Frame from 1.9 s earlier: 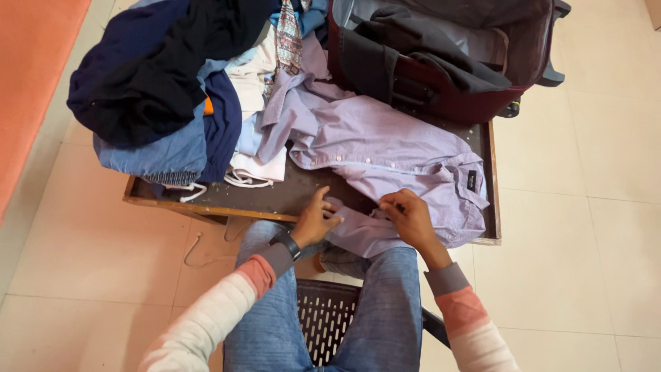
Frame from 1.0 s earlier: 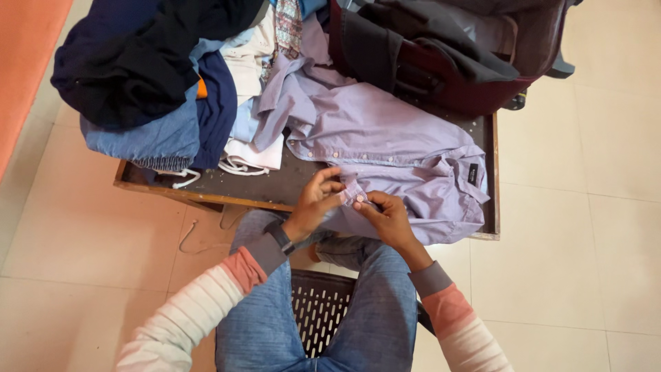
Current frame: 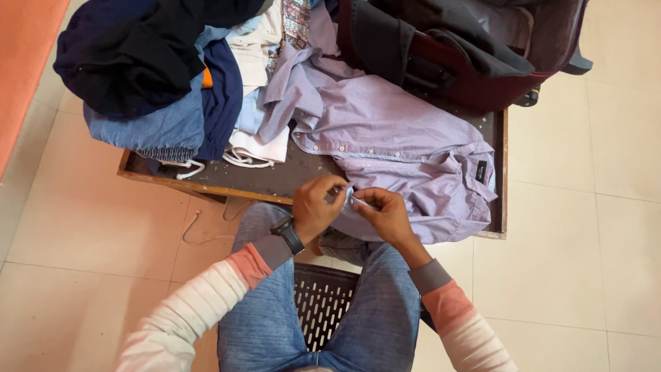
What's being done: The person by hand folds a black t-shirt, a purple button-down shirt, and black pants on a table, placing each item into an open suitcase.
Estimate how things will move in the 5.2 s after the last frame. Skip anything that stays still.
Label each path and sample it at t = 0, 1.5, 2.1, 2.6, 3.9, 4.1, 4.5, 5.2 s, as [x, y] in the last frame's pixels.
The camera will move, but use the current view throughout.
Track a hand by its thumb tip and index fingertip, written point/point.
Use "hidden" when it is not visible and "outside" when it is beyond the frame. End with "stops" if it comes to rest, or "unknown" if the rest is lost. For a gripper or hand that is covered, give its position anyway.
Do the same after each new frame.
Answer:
purple button-down shirt: [384, 143] [371, 136] [353, 141] [410, 135] [344, 202] [340, 202] [348, 202] [333, 201]
left hand: [345, 189]/[343, 183] [345, 215]/[336, 184] [322, 154]/[329, 138] [413, 189]/[415, 172] [233, 238]/[249, 228] [281, 164]/[275, 150] [286, 122]/[284, 110] [325, 124]/[339, 105]
right hand: [359, 201]/[357, 195] [459, 172]/[444, 169] [407, 203]/[412, 183] [500, 169]/[502, 171] [516, 242]/[509, 200] [513, 175]/[518, 169] [433, 189]/[440, 179] [370, 207]/[374, 184]

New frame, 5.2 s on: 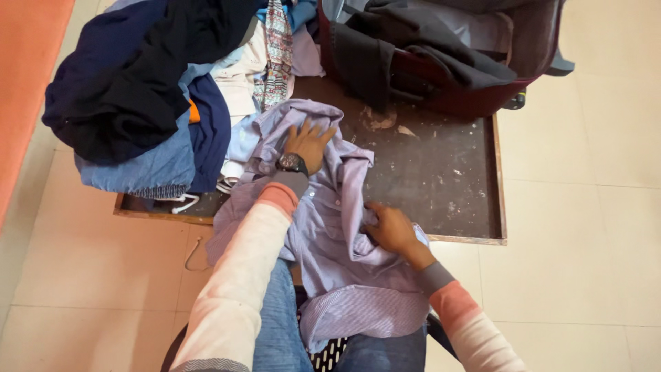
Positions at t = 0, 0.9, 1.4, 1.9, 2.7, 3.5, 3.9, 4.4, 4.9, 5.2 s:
purple button-down shirt: [330, 222] [324, 233] [329, 238] [342, 226] [351, 196] [349, 199] [348, 202] [348, 198] [349, 202] [351, 202]
left hand: [316, 147]/[329, 127] [298, 206]/[287, 194] [305, 211]/[309, 201] [287, 190]/[273, 181] [251, 115]/[247, 85] [309, 211]/[312, 209] [312, 213]/[314, 210] [310, 210]/[312, 208] [309, 216]/[307, 208] [308, 216]/[309, 204]
right hand: [369, 225]/[370, 202] [373, 240]/[373, 227] [368, 238]/[371, 225] [485, 195]/[477, 192] [480, 190]/[534, 168] [425, 213]/[440, 195] [395, 217]/[394, 208] [384, 222]/[384, 207] [382, 224]/[384, 209] [392, 209]/[397, 208]

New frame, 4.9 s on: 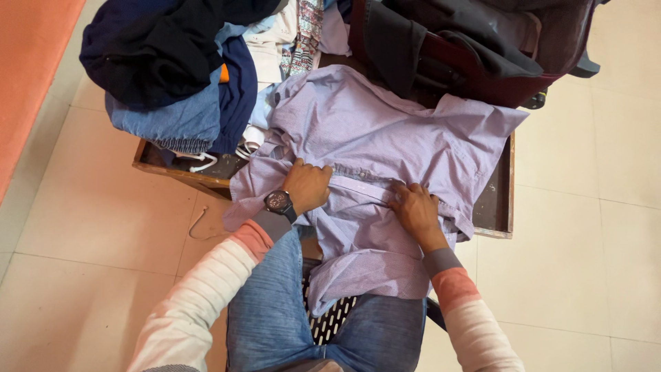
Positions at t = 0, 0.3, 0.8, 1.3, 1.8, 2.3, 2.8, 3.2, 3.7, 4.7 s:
left hand: [324, 187]/[322, 178] [322, 186]/[325, 174] [314, 171]/[307, 167] [308, 166]/[301, 154] [309, 141]/[312, 136] [303, 138]/[308, 129] [309, 146]/[316, 123] [320, 157]/[326, 138] [319, 160]/[322, 144] [316, 161]/[320, 145]
right hand: [393, 202]/[397, 189] [405, 189]/[409, 189] [423, 186]/[426, 185] [421, 190]/[422, 186] [421, 193]/[419, 187] stops

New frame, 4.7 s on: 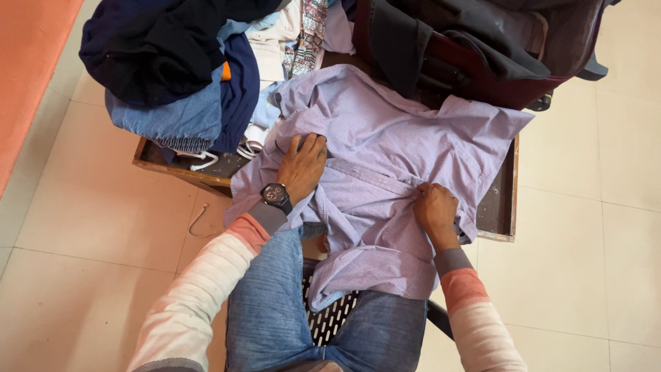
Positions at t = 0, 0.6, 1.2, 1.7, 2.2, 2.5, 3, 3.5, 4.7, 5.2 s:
left hand: [318, 161]/[322, 145] [309, 169]/[318, 147] [311, 143]/[293, 112] [290, 127]/[285, 123] [270, 121]/[222, 88] [275, 136]/[241, 104] [302, 181]/[303, 174] [295, 144]/[277, 129] [297, 52]/[292, 45] [335, 163]/[334, 132]
right hand: [422, 197]/[419, 189] [422, 196]/[420, 189] [420, 198]/[416, 192] [422, 198]/[417, 192] [418, 199]/[412, 195] [434, 195]/[431, 191] [434, 184]/[442, 199] [445, 185]/[453, 198] [405, 200]/[430, 175] [412, 197]/[434, 173]

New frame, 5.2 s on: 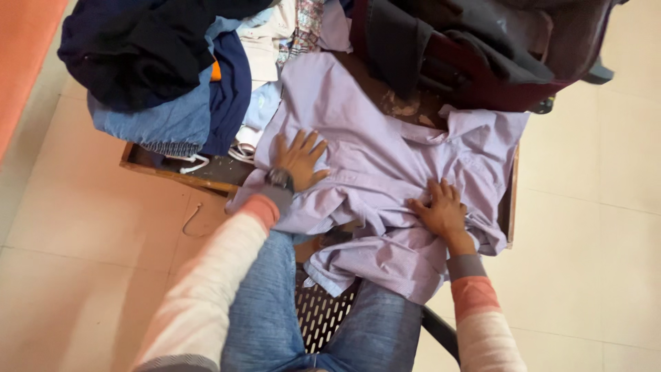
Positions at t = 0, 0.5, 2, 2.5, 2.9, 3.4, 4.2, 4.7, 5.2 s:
purple button-down shirt: [374, 181] [376, 180] [373, 178] [374, 167] [382, 163] [380, 161] [373, 164] [362, 180] [410, 48]
left hand: [329, 169]/[328, 137] [326, 169]/[317, 141] [323, 198]/[328, 154] [289, 234]/[296, 185] [263, 146]/[260, 143] [316, 193]/[314, 149] [304, 152]/[301, 116] [297, 185]/[296, 159] [284, 55]/[279, 37]
right hand: [408, 204]/[432, 179] [446, 145]/[465, 143] [394, 237]/[399, 212] [460, 200]/[459, 194] [436, 236]/[467, 205] [443, 215]/[500, 192] [445, 204]/[498, 170] [427, 219]/[451, 193] [411, 124]/[406, 86]

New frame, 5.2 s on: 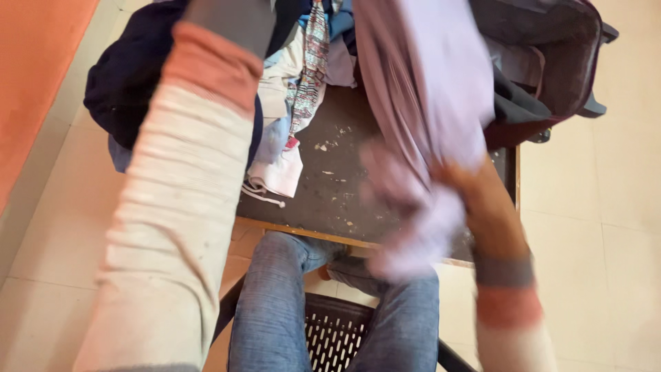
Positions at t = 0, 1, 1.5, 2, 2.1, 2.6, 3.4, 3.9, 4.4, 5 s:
purple button-down shirt: [423, 93] [272, 44] stops
black pants: [514, 101] [514, 101] [444, 61] [514, 10] [443, 50] [350, 211] [360, 249] [404, 243] [398, 235] [410, 232]
left hand: [304, 96]/[300, 79] [345, 191]/[332, 157] [349, 189]/[335, 153] [339, 191]/[326, 156] [337, 192]/[322, 157] [327, 227]/[334, 219] [322, 204]/[337, 206] [337, 244]/[345, 211] [348, 248]/[351, 243] [365, 222]/[347, 205]
right hand: [431, 177]/[426, 139] [400, 153]/[397, 152] [492, 68]/[501, 72] outside [520, 133]/[522, 118] [348, 284]/[350, 262] [394, 253]/[380, 244] [519, 233]/[522, 234] [446, 238]/[465, 220] [524, 229]/[521, 209]

